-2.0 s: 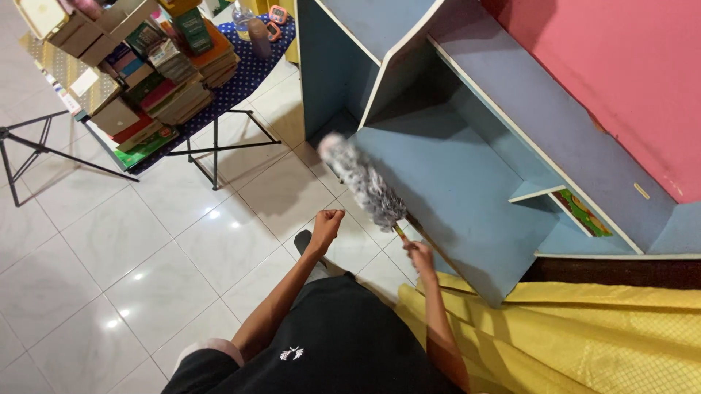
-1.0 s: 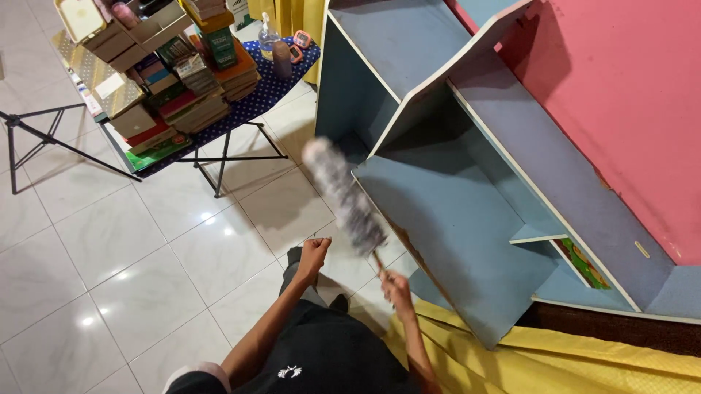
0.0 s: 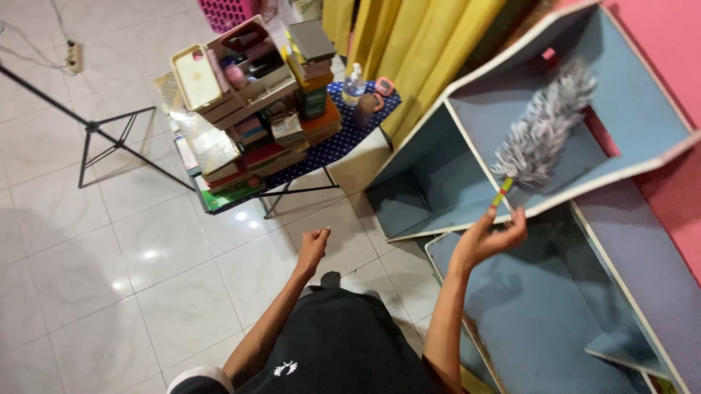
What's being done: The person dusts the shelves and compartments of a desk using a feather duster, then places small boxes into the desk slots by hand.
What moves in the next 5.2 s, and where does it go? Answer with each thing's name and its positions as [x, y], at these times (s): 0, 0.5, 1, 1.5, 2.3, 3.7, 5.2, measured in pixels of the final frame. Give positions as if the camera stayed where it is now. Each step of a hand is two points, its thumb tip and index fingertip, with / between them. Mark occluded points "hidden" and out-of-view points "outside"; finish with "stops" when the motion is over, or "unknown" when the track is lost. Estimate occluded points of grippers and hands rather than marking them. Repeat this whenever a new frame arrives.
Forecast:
small grey and yellow book: [311, 42] [311, 42] [312, 38] [313, 49] [319, 32] [414, 249] [655, 381]
left hand: [328, 227]/[320, 244] [319, 144]/[321, 141] [308, 33]/[289, 26] [301, 34]/[291, 36] [316, 16]/[295, 8] [424, 279]/[411, 219] [597, 392]/[616, 384]
right hand: [494, 211]/[518, 211] [391, 121]/[398, 109] [337, 37]/[339, 34] [328, 33]/[328, 38] [332, 21]/[332, 33] [405, 262]/[422, 257] [658, 386]/[656, 388]

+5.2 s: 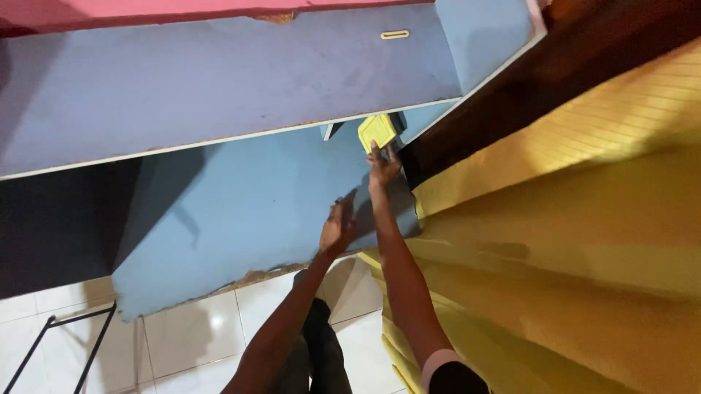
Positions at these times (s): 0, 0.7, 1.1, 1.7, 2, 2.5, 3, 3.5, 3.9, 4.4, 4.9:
small grey and yellow book: [377, 132] [377, 116] [377, 119] [350, 129] [348, 128] [351, 134] stops
left hand: [352, 216]/[349, 194] [351, 213]/[353, 188] [354, 215]/[353, 190] [348, 215]/[346, 196] [349, 215]/[347, 196] [342, 226]/[340, 207] [238, 366]/[237, 354] outside outside outside outside
right hand: [373, 141]/[381, 138] [372, 111]/[381, 107] [367, 118]/[379, 112] [343, 132]/[355, 121] [339, 133]/[353, 119] [341, 169]/[362, 154] [308, 337]/[312, 327] outside/[237, 388] outside outside outside

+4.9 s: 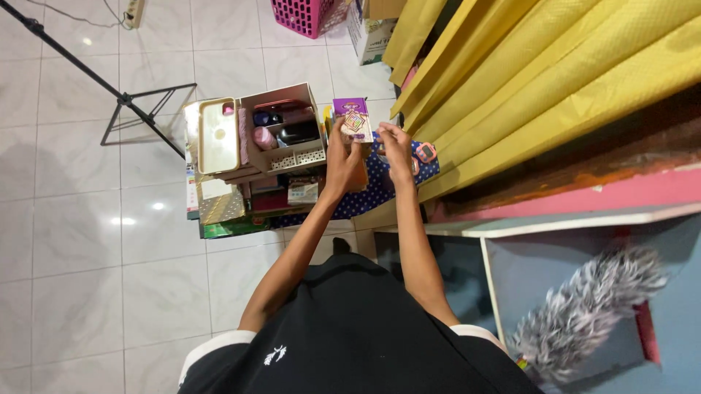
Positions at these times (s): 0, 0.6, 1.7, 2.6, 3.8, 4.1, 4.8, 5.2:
small purple and white box: [352, 118] [353, 120] [377, 132] [368, 321] outside outside outside outside
left hand: [355, 139]/[341, 115] [355, 125]/[335, 107] [365, 124]/[345, 109] [384, 319]/[380, 315] outside outside outside outside
right hand: [382, 130]/[379, 125] [369, 120]/[365, 120] [383, 127]/[378, 122] [382, 327]/[377, 319] outside outside outside outside

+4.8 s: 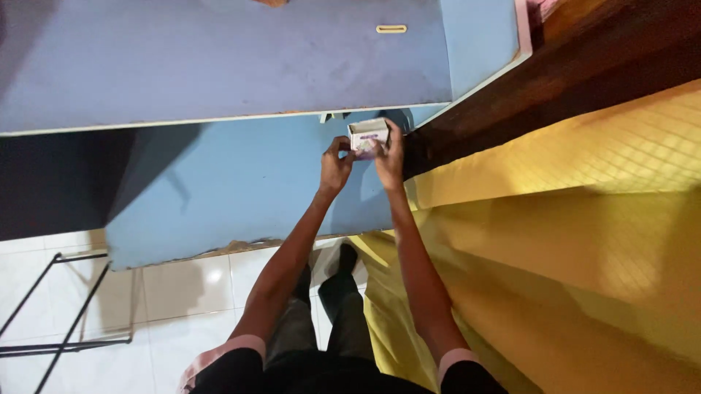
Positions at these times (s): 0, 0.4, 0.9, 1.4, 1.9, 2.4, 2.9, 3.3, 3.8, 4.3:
small purple and white box: [368, 138] [366, 110] [361, 118] [362, 124] [350, 150] stops
left hand: [354, 152]/[350, 142] [362, 129]/[358, 120] [356, 127]/[355, 116] [343, 158]/[343, 145] [274, 305]/[294, 296] outside outside outside outside outside
right hand: [373, 138]/[385, 119] [360, 116]/[374, 97] [363, 111]/[361, 103] [357, 129]/[372, 108] [337, 261]/[337, 242] [220, 356]/[218, 342] outside outside outside outside

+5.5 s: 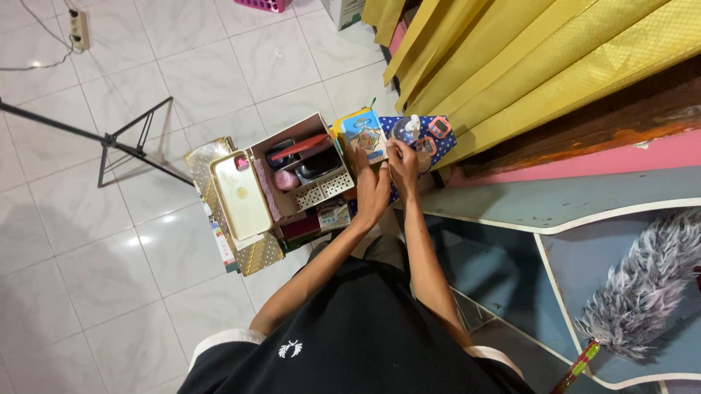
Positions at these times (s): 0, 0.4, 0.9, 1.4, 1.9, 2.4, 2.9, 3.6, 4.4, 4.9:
small blue and white box: [365, 137] [373, 137] [433, 191] [439, 270] outside outside outside outside outside outside
left hand: [384, 166]/[360, 147] [388, 166]/[361, 142] [420, 192]/[405, 158] [433, 280]/[436, 250] outside/[446, 355] outside outside outside outside outside
right hand: [388, 144]/[387, 140] [393, 148]/[394, 144] [432, 211]/[438, 188] [436, 277]/[433, 260] [440, 389]/[434, 367] outside outside outside outside outside

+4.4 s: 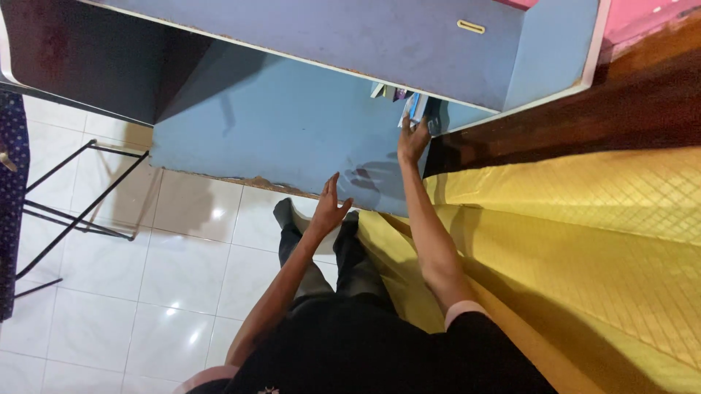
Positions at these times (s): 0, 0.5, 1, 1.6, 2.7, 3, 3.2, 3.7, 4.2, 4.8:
grey feather duster: outside outside outside outside outside outside outside [2, 14] [50, 34] [50, 34]
small blue and white box: [414, 109] [416, 100] [417, 106] [393, 123] hidden hidden hidden hidden hidden hidden
left hand: [352, 200]/[336, 173] [350, 210]/[335, 185] [333, 215]/[317, 193] outside outside outside outside outside outside outside
right hand: [405, 113]/[412, 113] [405, 86]/[416, 81] [405, 103]/[429, 84] [289, 209]/[297, 200] outside outside outside outside outside outside

